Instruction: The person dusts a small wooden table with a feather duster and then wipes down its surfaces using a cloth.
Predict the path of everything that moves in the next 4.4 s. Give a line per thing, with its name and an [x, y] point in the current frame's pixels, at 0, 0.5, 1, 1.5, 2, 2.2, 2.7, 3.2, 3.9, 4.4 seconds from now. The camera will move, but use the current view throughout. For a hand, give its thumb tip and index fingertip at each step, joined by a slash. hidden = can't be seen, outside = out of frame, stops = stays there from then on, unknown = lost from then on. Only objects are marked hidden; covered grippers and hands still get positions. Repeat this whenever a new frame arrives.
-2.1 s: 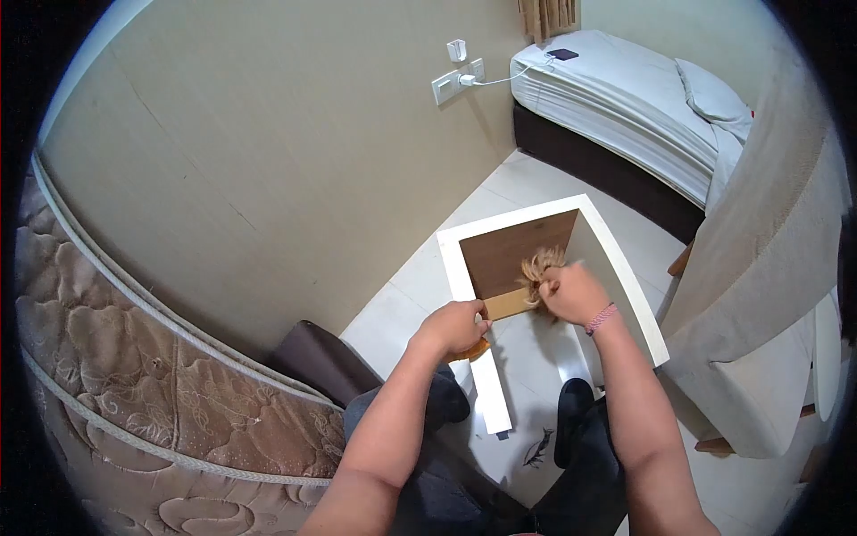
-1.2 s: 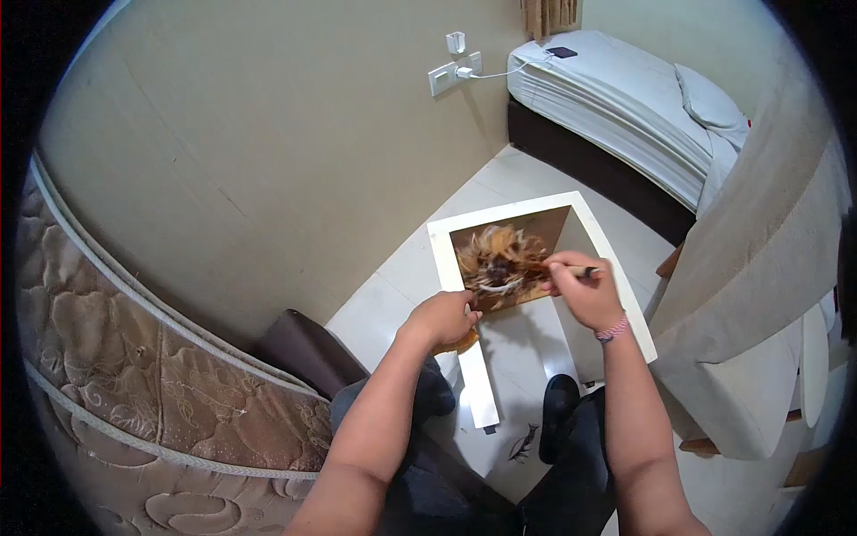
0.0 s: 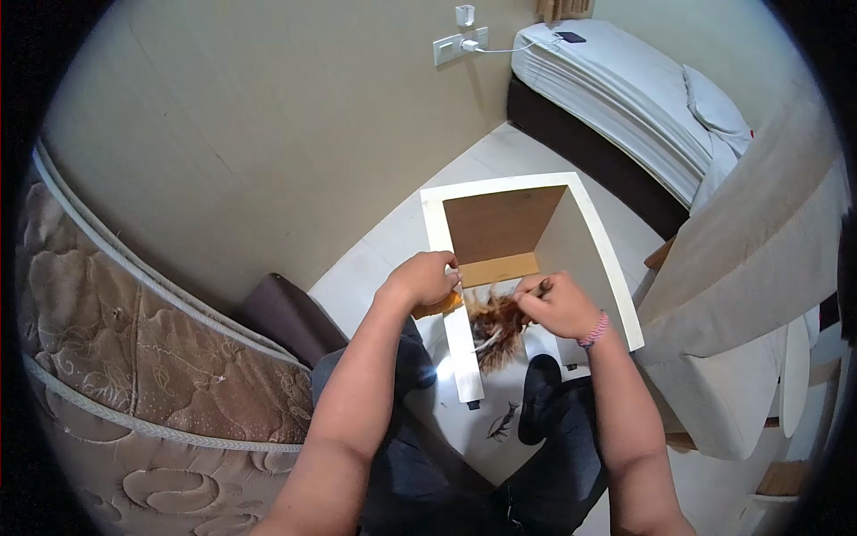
brown feather duster: [501, 322] [533, 322] [601, 327] [721, 291] [645, 342] [639, 327] [522, 249] [488, 259] [644, 311] [839, 329]
orange cloth: [441, 304] [439, 302] [447, 317] [447, 328] [449, 327] [449, 326] [449, 322] [452, 321] [448, 326] [445, 329]
left hand: [458, 276]/[451, 267] [457, 273]/[450, 265] [469, 294]/[464, 286] [475, 307]/[468, 299] [476, 305]/[470, 298] [474, 306]/[467, 298] [475, 300]/[468, 292] [470, 302]/[470, 291] [471, 304]/[469, 295] [471, 308]/[467, 300]
right hand: [520, 301]/[517, 303] [582, 286]/[583, 298] [662, 408]/[649, 397] [718, 449]/[713, 422] [665, 434]/[645, 434] [632, 381]/[625, 386] [533, 344]/[537, 338] [524, 362]/[526, 359] [676, 416]/[658, 415] [762, 453]/[777, 421]

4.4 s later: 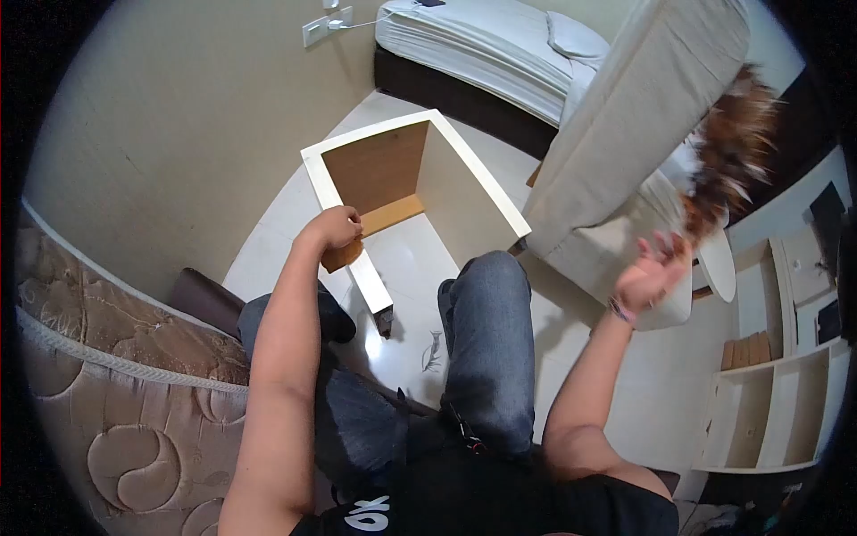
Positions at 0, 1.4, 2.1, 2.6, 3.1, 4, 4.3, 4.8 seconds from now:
brown feather duster: [723, 161] [649, 235] stops
orange cloth: [343, 255] [366, 208] [357, 248] [329, 216] [326, 246] [360, 182] [360, 173] [352, 226]
left hand: [360, 228]/[356, 225] [356, 173]/[357, 176] [319, 168]/[321, 175] [291, 156]/[294, 161] [282, 161]/[284, 166] [355, 169]/[359, 182] [330, 162]/[343, 170] [347, 211]/[347, 197]
right hand: [682, 266]/[684, 240] [366, 192]/[359, 201] [358, 254]/[365, 250] [333, 217]/[345, 226] [338, 263]/[332, 247] [369, 178]/[358, 186] [396, 160]/[387, 165] [373, 178]/[367, 184]

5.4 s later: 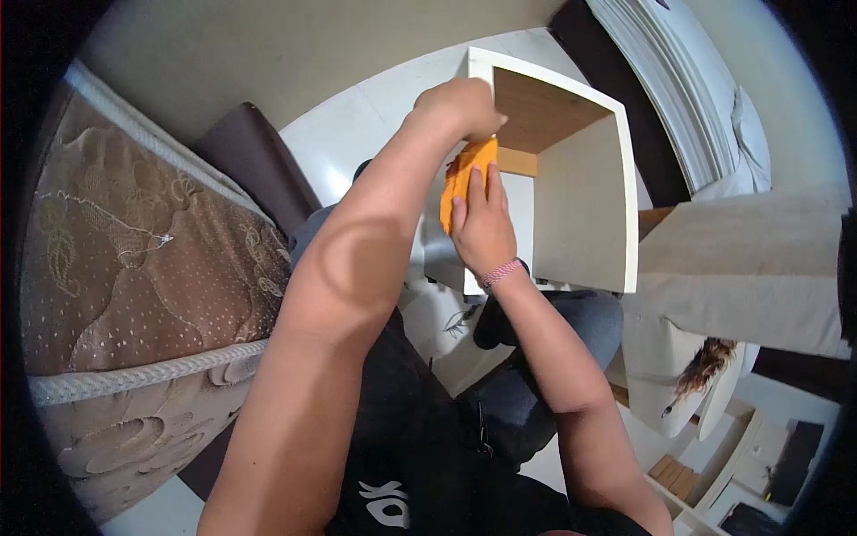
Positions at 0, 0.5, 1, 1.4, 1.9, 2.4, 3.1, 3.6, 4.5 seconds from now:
orange cloth: [467, 177] [491, 54] [469, 221] [467, 139] [488, 57] [470, 201] [455, 113] [473, 246] [434, 152]
small white wooden table: [540, 174] [540, 174] [540, 174] [540, 174] [540, 174] [540, 174] [540, 174] [540, 174] [520, 202]
left hand: [497, 122]/[473, 114] [458, 57]/[441, 63] [461, 84]/[437, 87] [481, 80]/[460, 83] [479, 65]/[461, 67] [484, 94]/[462, 94] [488, 74]/[466, 82] [495, 120]/[470, 120] [457, 58]/[430, 69]
right hand: [460, 199]/[477, 170] [453, 66]/[472, 41] [457, 260]/[461, 221] [459, 156]/[465, 124] [455, 74]/[469, 48] [451, 248]/[457, 207] [463, 104]/[489, 86] [469, 277]/[496, 240] [431, 191]/[449, 149]

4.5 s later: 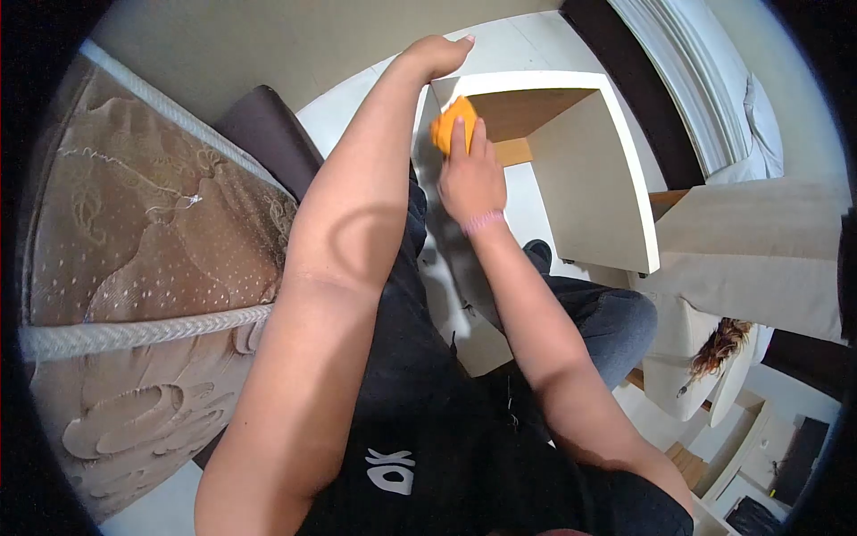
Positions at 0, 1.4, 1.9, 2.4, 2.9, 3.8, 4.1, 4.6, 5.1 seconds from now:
orange cloth: [455, 126] [460, 80] [595, 80] [607, 112] [638, 231] [616, 112] [633, 180] [628, 223] [605, 102]
left hand: [475, 37]/[447, 48] [477, 31]/[457, 38] [484, 29]/[472, 43] [491, 41]/[474, 51] [498, 57]/[482, 64] [510, 73]/[497, 76] [502, 77]/[487, 80] [509, 76]/[495, 74] [515, 71]/[498, 69]
right hand: [452, 164]/[469, 123] [437, 78]/[447, 88] [595, 76]/[598, 80] [609, 116]/[621, 116] [640, 238]/[658, 223] [605, 120]/[622, 120] [619, 200]/[646, 183] [642, 217]/[647, 204] [615, 86]/[611, 99]

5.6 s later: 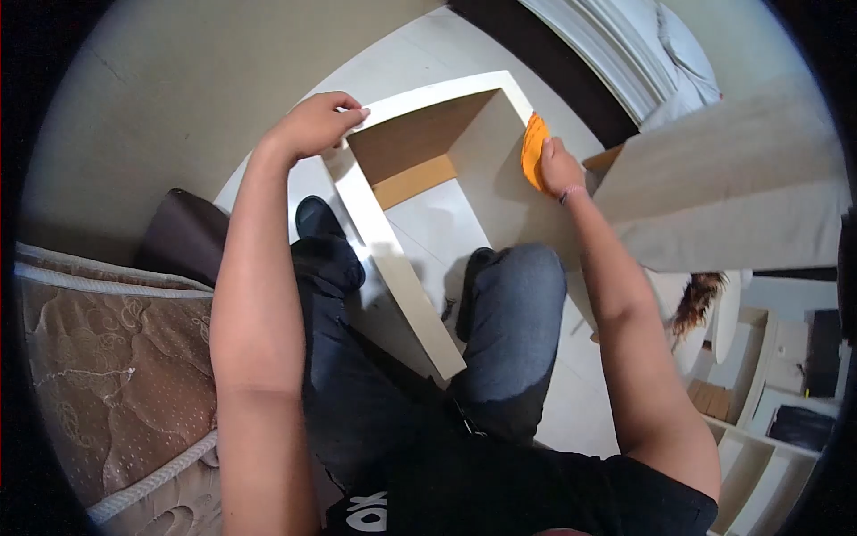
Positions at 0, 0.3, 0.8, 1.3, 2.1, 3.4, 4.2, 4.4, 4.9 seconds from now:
orange cloth: [536, 151] [577, 237] [542, 162] [475, 70] [437, 83] [541, 168] [497, 94] [522, 136] [578, 237]
small white wooden table: [454, 201] [450, 210] [443, 203] [437, 191] [437, 191] [450, 203] [442, 197] [446, 200] [443, 210]
left hand: [368, 111]/[360, 115] [375, 122]/[365, 127] [374, 124]/[362, 121] [332, 95]/[322, 94] [316, 79]/[309, 90] [376, 115]/[363, 118] [375, 116]/[362, 118] [374, 111]/[363, 114] [378, 110]/[367, 110]
right hand: [547, 139]/[551, 147] [588, 236]/[589, 236] [552, 154]/[556, 154] [484, 67]/[487, 68] [420, 82]/[430, 74] [534, 164]/[556, 154] [501, 83]/[510, 89] [528, 129]/[541, 132] [578, 234]/[590, 236]

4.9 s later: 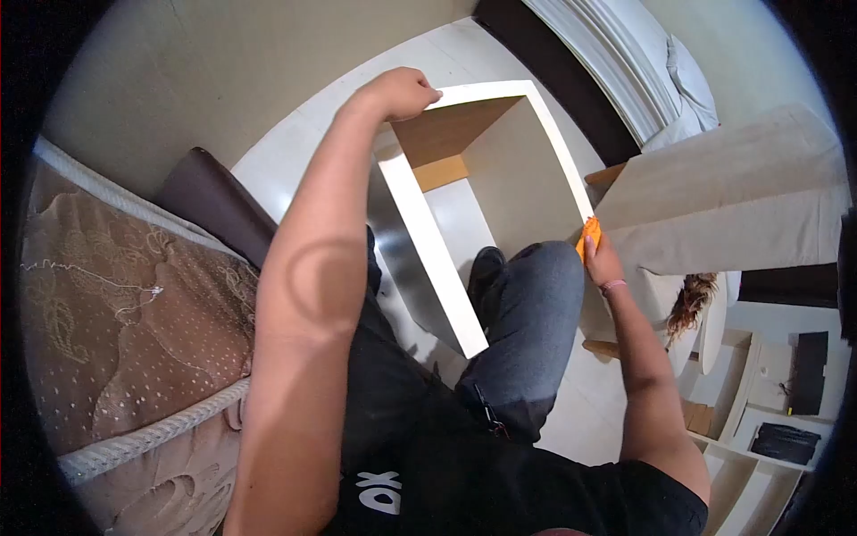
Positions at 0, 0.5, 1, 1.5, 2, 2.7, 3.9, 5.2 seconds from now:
orange cloth: [588, 237] [536, 130] [509, 81] [404, 96] [420, 97] [444, 95] [413, 107] [540, 127]
small white wooden table: [479, 196] [472, 182] [475, 171] stops
left hand: [439, 94]/[424, 95] [446, 102]/[428, 100] [456, 78]/[435, 88] [397, 33]/[398, 51] [403, 25]/[408, 37] [406, 28]/[411, 40] [429, 56]/[421, 67] [782, 300]/[745, 280]
right hand: [589, 234]/[598, 238] [545, 107]/[550, 122] [488, 70]/[493, 69] [369, 129]/[366, 124] [381, 117]/[384, 111] [415, 86]/[428, 96] [354, 125]/[351, 105] [548, 133]/[556, 129]

